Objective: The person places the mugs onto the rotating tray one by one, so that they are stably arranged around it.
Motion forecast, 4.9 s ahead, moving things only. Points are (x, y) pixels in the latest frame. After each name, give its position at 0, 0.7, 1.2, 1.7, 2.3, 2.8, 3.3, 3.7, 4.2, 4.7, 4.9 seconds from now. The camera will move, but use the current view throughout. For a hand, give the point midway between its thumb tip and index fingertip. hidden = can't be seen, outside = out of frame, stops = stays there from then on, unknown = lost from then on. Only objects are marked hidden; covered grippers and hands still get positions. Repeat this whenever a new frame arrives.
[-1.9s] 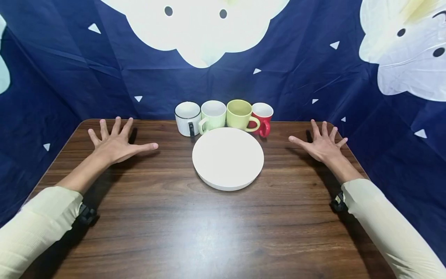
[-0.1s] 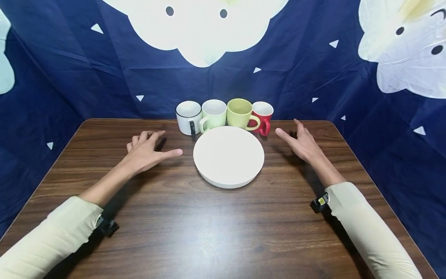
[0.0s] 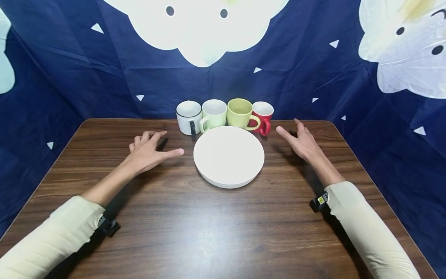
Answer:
left hand: (167, 140) (178, 141) (186, 142) (190, 144) (190, 145) (190, 146) stops
right hand: (283, 122) (277, 123) (273, 124) (269, 125) (268, 125) (267, 125) (266, 125) stops

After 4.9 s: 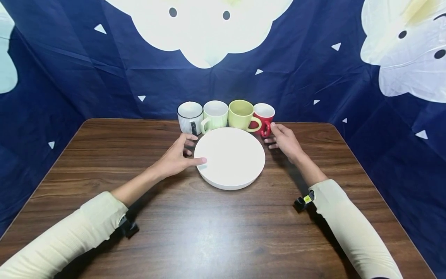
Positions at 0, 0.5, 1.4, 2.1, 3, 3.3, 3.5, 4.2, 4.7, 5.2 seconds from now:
red mug with white inside: (263, 119) (263, 119) (263, 119) (265, 119) (265, 119) (265, 119) (266, 120) (271, 120) (270, 123) (275, 125)
right hand: (264, 126) (263, 126) (260, 124) (267, 124) (267, 125) (268, 126) (270, 126) (276, 128) (278, 130) (284, 134)

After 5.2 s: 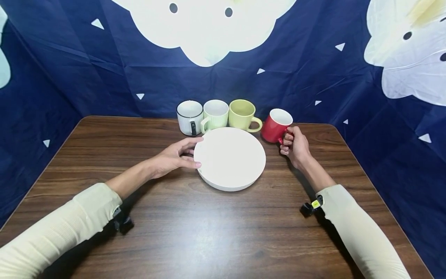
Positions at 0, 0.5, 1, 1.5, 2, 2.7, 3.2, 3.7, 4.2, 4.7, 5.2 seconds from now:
red mug with white inside: (277, 126) (280, 129) (278, 131) (277, 133) (277, 134) (280, 135) (282, 134) (281, 133) (277, 132) (270, 134) (264, 135)
right hand: (285, 134) (288, 138) (288, 140) (288, 143) (289, 145) (292, 147) (295, 146) (295, 145) (293, 145) (286, 145) (281, 147)

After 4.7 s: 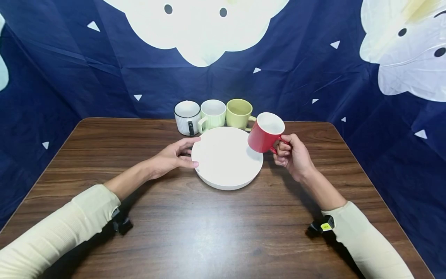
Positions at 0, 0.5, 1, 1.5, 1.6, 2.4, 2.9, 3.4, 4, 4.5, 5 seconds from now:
red mug with white inside: (266, 133) (260, 134) (254, 138) (247, 142) (246, 142) (237, 152) (237, 151) (237, 152) (236, 156) (231, 161) (228, 167)
right hand: (282, 144) (278, 145) (271, 148) (264, 149) (263, 149) (250, 153) (248, 149) (245, 151) (246, 154) (241, 158) (237, 162)

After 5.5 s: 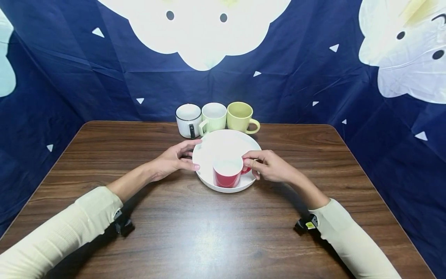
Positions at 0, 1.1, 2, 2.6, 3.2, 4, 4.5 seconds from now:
left hand: (193, 155) (194, 152) (185, 142) (187, 131) (187, 130) (185, 129) (181, 130)
right hand: (237, 166) (242, 162) (255, 155) (254, 155) (254, 151) (253, 148) (252, 145)

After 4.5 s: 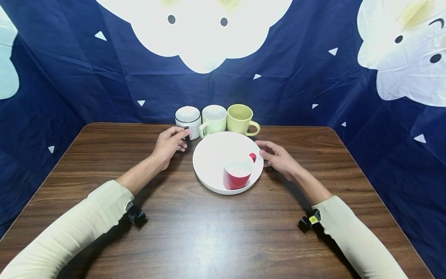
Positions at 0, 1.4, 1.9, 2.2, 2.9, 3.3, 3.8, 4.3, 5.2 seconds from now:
white mug with black rim: (188, 122) (187, 123) (187, 124) (186, 124) (178, 123) (175, 125) (173, 129) (174, 135) (173, 137)
left hand: (182, 132) (176, 128) (175, 128) (173, 129) (163, 129) (160, 132) (156, 136) (155, 143) (152, 145)

